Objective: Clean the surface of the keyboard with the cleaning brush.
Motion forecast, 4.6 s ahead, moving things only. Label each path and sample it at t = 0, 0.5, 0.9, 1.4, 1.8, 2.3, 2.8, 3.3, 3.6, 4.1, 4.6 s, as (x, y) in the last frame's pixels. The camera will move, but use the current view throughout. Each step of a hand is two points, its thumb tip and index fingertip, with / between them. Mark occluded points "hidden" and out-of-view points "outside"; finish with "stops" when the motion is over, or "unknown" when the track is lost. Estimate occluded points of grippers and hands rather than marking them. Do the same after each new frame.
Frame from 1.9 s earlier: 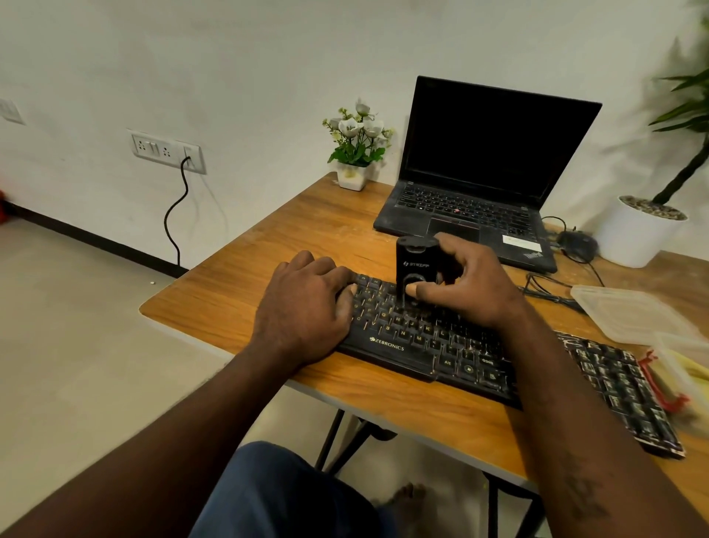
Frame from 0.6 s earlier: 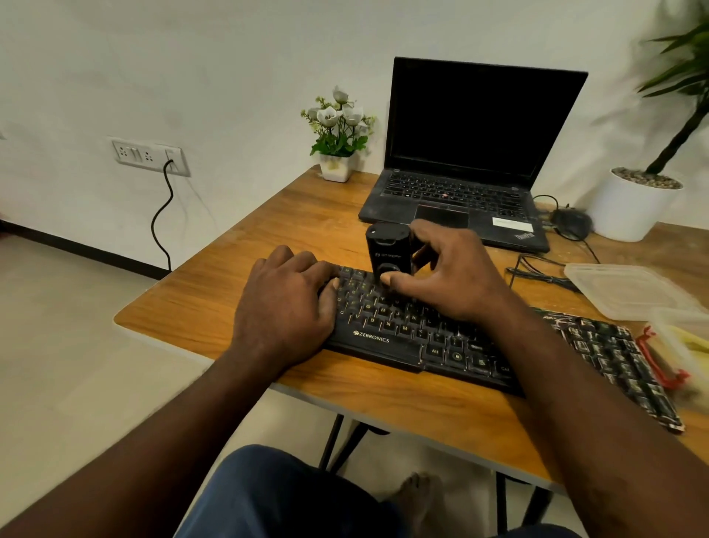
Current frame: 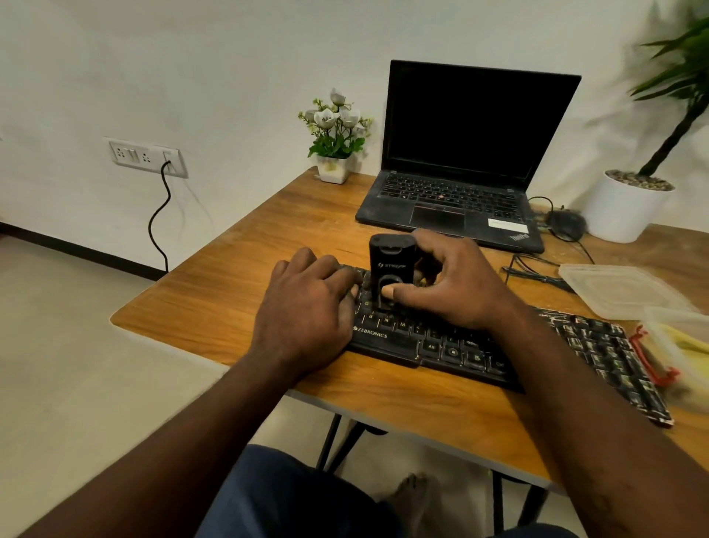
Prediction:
black cleaning brush: (392, 270) (430, 250) (421, 256) (418, 237) (372, 234) (434, 248) (424, 258) (410, 260) (408, 263) (402, 263) (406, 253)
right hand: (389, 285)/(391, 249) (420, 266)/(432, 235) (415, 274)/(421, 239) (409, 248)/(424, 215) (365, 246)/(377, 212) (435, 261)/(437, 214) (426, 270)/(425, 224) (415, 273)/(411, 235) (413, 275)/(409, 238) (406, 276)/(405, 233) (407, 268)/(410, 226)

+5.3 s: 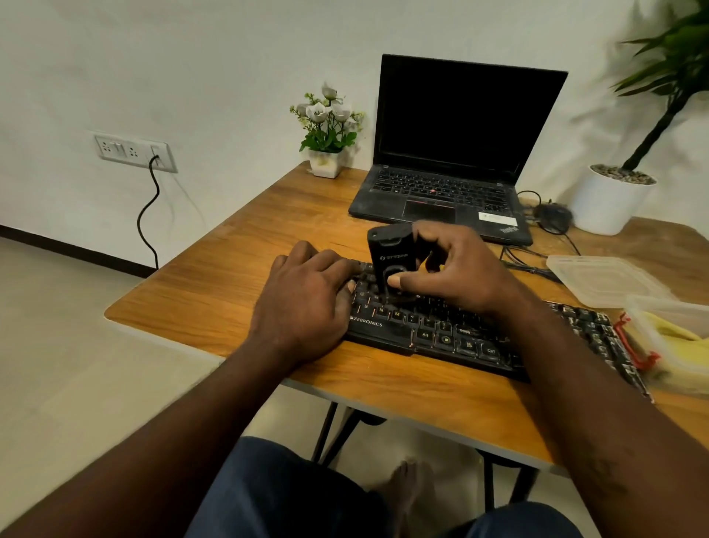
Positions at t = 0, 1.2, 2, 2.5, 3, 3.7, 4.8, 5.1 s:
black cleaning brush: (393, 261) (399, 268) (388, 254) (374, 255) (433, 231) (430, 244) (427, 247) (452, 218)
left hand: (350, 281)/(355, 264) (350, 281)/(354, 267) (343, 279)/(348, 236) (331, 281)/(338, 228) (367, 289)/(374, 260) stops
right hand: (395, 275)/(391, 243) (403, 283)/(392, 253) (388, 270)/(385, 239) (372, 270)/(369, 235) (428, 238)/(434, 213) (427, 258)/(428, 232) (424, 254)/(429, 227) (448, 220)/(462, 196)

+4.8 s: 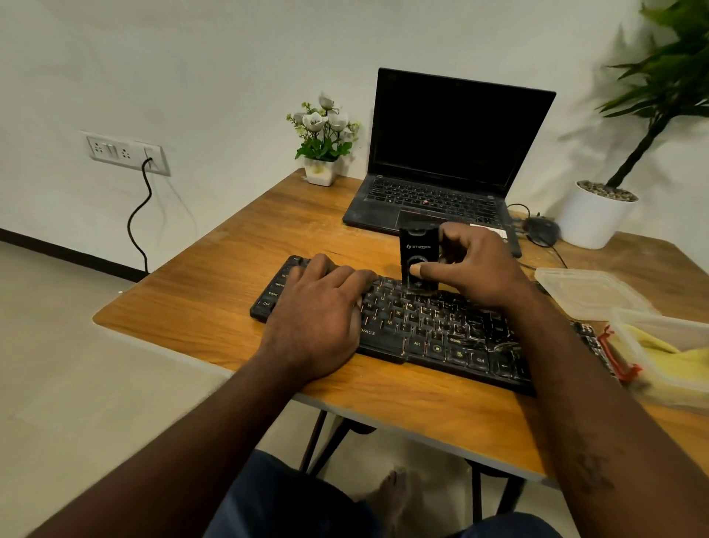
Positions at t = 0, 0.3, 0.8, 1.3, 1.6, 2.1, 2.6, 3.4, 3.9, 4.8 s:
black cleaning brush: (420, 257) (444, 230) (433, 239) (416, 247) (427, 244) (424, 258) (430, 255) (441, 266) (441, 265) (420, 257)
left hand: (358, 299)/(369, 270) (359, 300)/(369, 270) (358, 298)/(368, 270) (359, 298)/(368, 271) (359, 298)/(369, 271) (361, 299)/(370, 273) (360, 300)/(368, 274) (360, 300)/(370, 275) (359, 299)/(367, 277) (359, 302)/(366, 285)
right hand: (417, 265)/(422, 238) (441, 232)/(454, 208) (432, 251)/(441, 193) (415, 264)/(419, 189) (424, 260)/(428, 194) (428, 275)/(426, 231) (427, 272)/(436, 240) (439, 287)/(446, 255) (438, 285)/(445, 253) (422, 273)/(421, 240)

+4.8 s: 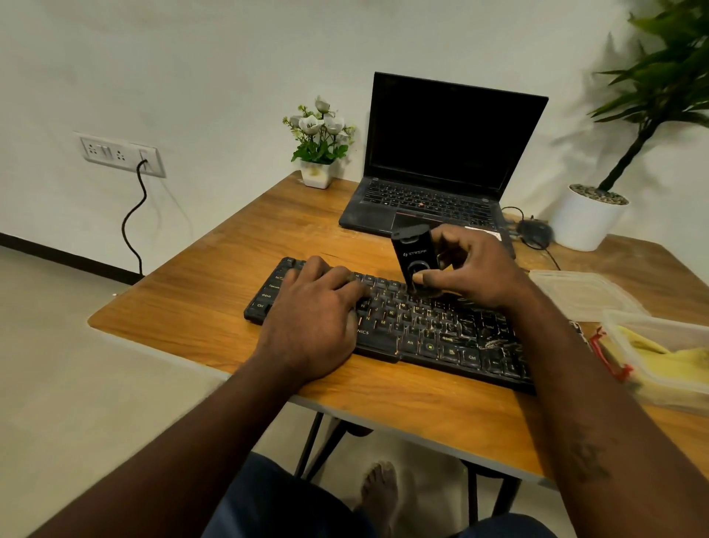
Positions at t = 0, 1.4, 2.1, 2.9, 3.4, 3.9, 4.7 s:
black cleaning brush: (417, 260) (486, 259) (434, 268) (437, 256) (437, 252) (420, 256) (474, 273)
left hand: (356, 305)/(363, 287) (355, 305)/(363, 290) (398, 308)/(393, 293) (394, 310)/(393, 294) stops
right hand: (418, 275)/(418, 243) (481, 270)/(485, 246) (435, 293)/(435, 260) (436, 274)/(441, 236) (436, 268)/(442, 232) (420, 274)/(425, 239) (473, 291)/(475, 259)

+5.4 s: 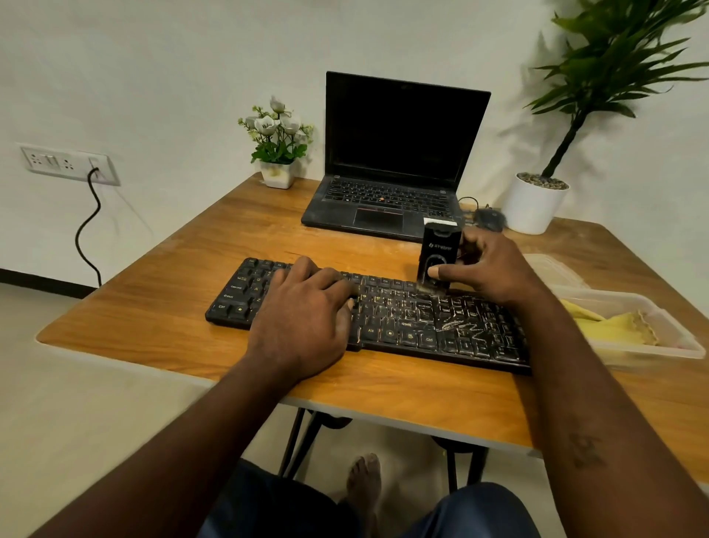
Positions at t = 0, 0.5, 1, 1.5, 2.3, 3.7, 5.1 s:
black cleaning brush: (439, 256) (432, 257) (370, 246) (453, 251) (443, 252) (410, 255) (428, 255)
black external keyboard: (374, 314) (374, 314) (377, 313) (375, 314) (376, 315) (345, 305) (348, 306)
left hand: (350, 303)/(352, 287) (348, 303)/(352, 286) (346, 302)/(349, 287) (348, 302)/(351, 286) (426, 330)/(392, 283) (392, 337)/(370, 264) (391, 336)/(366, 267)
right hand: (434, 273)/(443, 248) (428, 273)/(436, 244) (369, 262)/(372, 234) (452, 267)/(455, 243) (438, 267)/(449, 235) (412, 269)/(415, 244) (429, 271)/(433, 243)

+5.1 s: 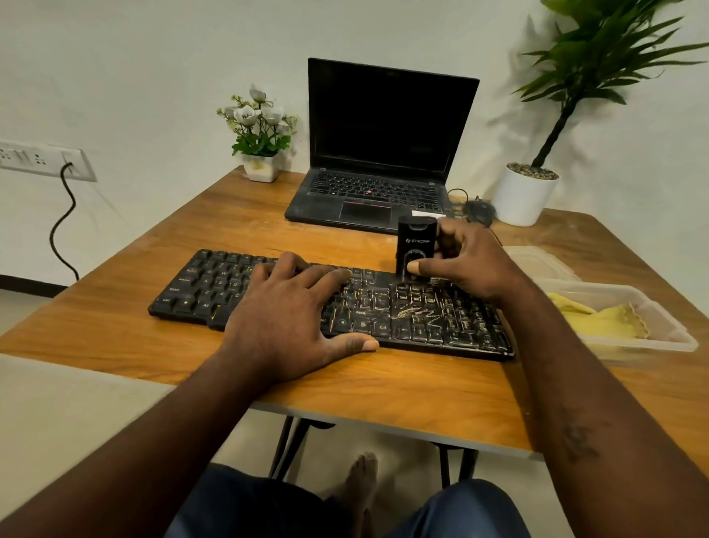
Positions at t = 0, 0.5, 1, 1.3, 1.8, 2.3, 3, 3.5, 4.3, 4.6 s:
black cleaning brush: (415, 250) (431, 249) (433, 246) (429, 249) (433, 250) (449, 244) (430, 243) (421, 250) (429, 246) (428, 249)
black external keyboard: (331, 305) (332, 306) (332, 303) (331, 302) (331, 304) (317, 298) (293, 294) stops
left hand: (376, 336)/(350, 263) (378, 337)/(352, 268) (413, 343)/(386, 267) (411, 341)/(385, 268) (413, 340)/(381, 267) (398, 333)/(371, 262) (373, 326)/(349, 254) stops
right hand: (417, 266)/(420, 236) (430, 266)/(436, 235) (431, 262)/(440, 232) (429, 265)/(435, 235) (430, 265)/(438, 238) (444, 258)/(456, 233) (424, 255)/(433, 232) (423, 265)/(426, 234) (429, 263)/(435, 227) (430, 262)/(434, 229)

